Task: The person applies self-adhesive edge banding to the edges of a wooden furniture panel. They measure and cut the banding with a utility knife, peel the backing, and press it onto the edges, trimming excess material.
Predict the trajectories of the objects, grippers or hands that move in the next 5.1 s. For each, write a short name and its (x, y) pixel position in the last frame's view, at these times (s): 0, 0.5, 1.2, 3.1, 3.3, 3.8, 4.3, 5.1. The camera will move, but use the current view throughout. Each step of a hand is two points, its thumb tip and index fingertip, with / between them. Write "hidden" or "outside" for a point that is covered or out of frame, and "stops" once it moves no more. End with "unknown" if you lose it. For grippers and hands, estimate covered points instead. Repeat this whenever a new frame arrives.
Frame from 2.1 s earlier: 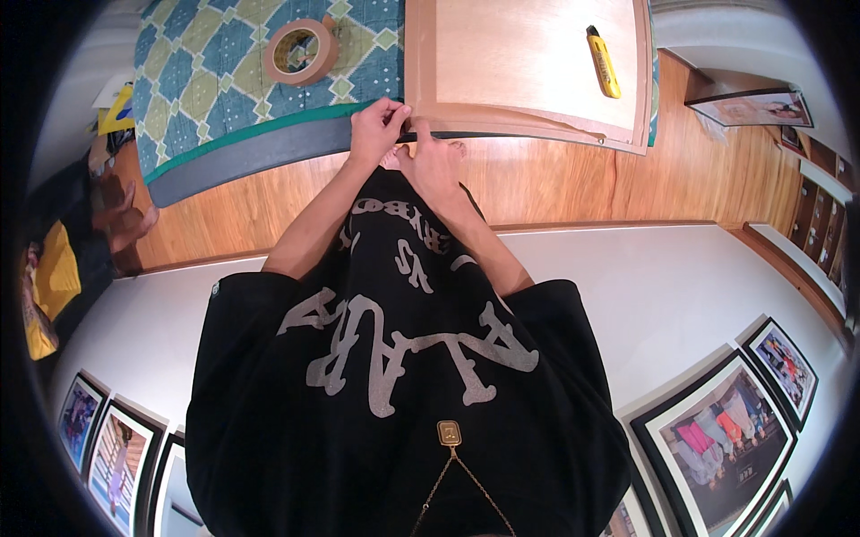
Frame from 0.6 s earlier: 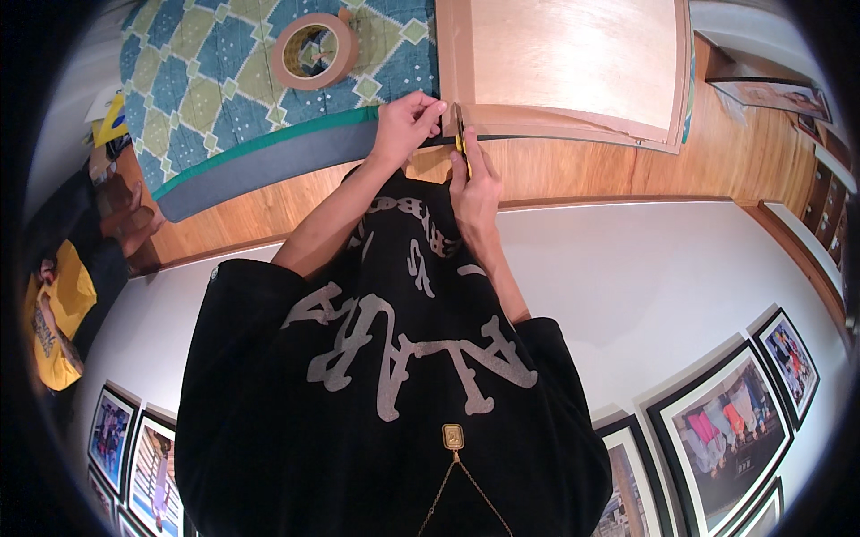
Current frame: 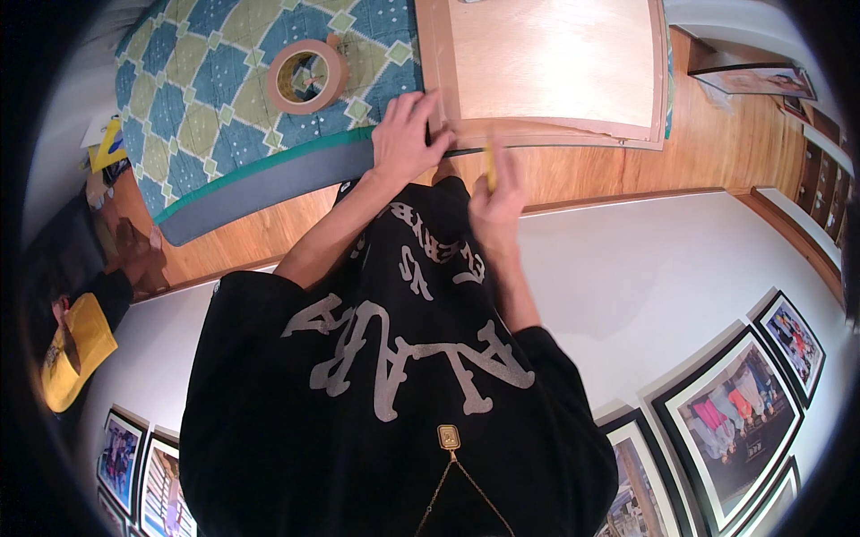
wooden framed panel: (548, 60) (548, 60) (548, 60) (548, 60) (548, 60) (548, 60) (548, 60) (562, 30)
yellow utility knife: (490, 168) (568, 37) stops
blue and white cloth: hidden outside (535, 207) (498, 201) (530, 196) (482, 184) (569, 157) (674, 160)
left hand: (446, 129)/(438, 102) (466, 148)/(461, 138) (480, 128)/(475, 120) (482, 117)/(482, 107) (483, 117)/(483, 107) (476, 112)/(477, 103) (480, 115)/(478, 103) (433, 152)/(413, 129)
right hand: (488, 169)/(497, 131) outside (540, 196)/(553, 182) (465, 146)/(471, 139) (491, 142)/(495, 136) (424, 148)/(430, 136) (534, 127)/(537, 129) (646, 127)/(649, 128)

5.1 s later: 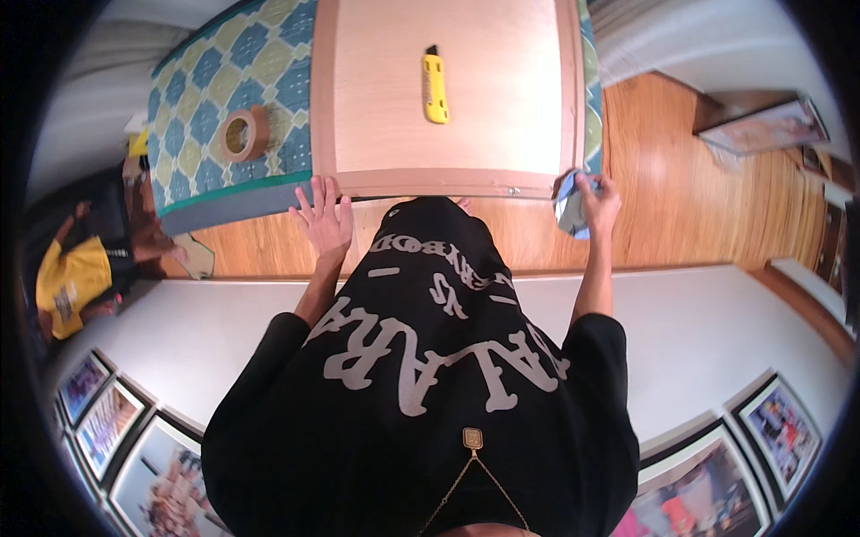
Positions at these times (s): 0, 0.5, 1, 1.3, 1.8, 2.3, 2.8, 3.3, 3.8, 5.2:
wooden framed panel: (447, 81) (447, 60) (449, 59) (446, 48) (458, 44) (436, 30) (421, 69) (429, 74) (410, 64) (410, 64)
roll of brown tape: (245, 134) (245, 134) (245, 134) (245, 134) (245, 134) (245, 134) (245, 134) (245, 134) (269, 124) (283, 109)
blue and white cloth: (574, 204) (569, 206) (591, 195) (516, 110) outside stops
left hand: (342, 202)/(328, 180) (317, 188)/(307, 193) (318, 181)/(300, 193) (299, 116)/(271, 121) outside outside (297, 59)/(283, 73) (300, 119)/(281, 100) (272, 124)/(266, 102) (310, 48)/(307, 45)
right hand: (576, 177)/(586, 179) (558, 183)/(572, 179) (564, 174)/(570, 162) (523, 74)/(527, 58) (501, 215)/(493, 221) (532, 191)/(531, 194) (607, 81)/(607, 95) (594, 33)/(594, 43) (327, 167)/(331, 117) (268, 117)/(291, 119)

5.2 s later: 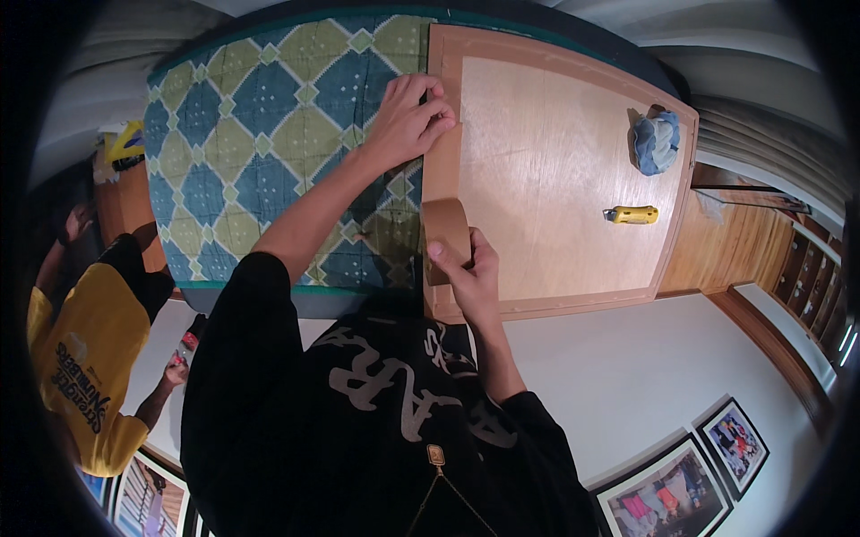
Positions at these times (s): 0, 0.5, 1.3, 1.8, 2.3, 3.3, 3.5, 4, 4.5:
roll of brown tape: (446, 235) (446, 228) (445, 311) (442, 356) (440, 349) (431, 333) stops
left hand: (451, 125)/(445, 117) (446, 125)/(445, 106) (500, 97)/(485, 56) (505, 88)/(485, 45) (506, 84)/(486, 41) (421, 220)/(404, 219) (417, 169)/(397, 170) (428, 171)/(404, 169) (433, 111)/(417, 112)
right hand: (431, 246)/(441, 237) (429, 237)/(441, 230) (433, 339)/(440, 329) (436, 358)/(432, 351) (432, 341)/(429, 340) (429, 316)/(420, 313) (428, 315)/(421, 313) (427, 314)/(423, 306) (432, 317)/(427, 320)

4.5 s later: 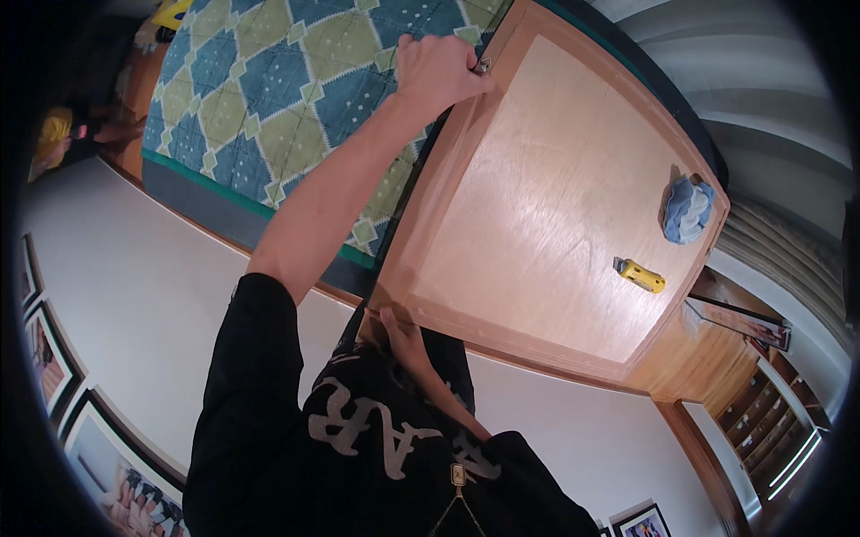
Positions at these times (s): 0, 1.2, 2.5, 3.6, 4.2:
yellow utility knife: (640, 275) (640, 275) (398, 337) (418, 329) (427, 334)
left hand: (482, 80)/(465, 76) (385, 288)/(373, 279) (380, 291)/(377, 284) (391, 296)/(369, 277) (389, 299)/(370, 294)
right hand: (381, 309)/(374, 313) (466, 355)/(456, 337) (424, 327)/(411, 303) (443, 319)/(433, 287) (456, 326)/(444, 298)

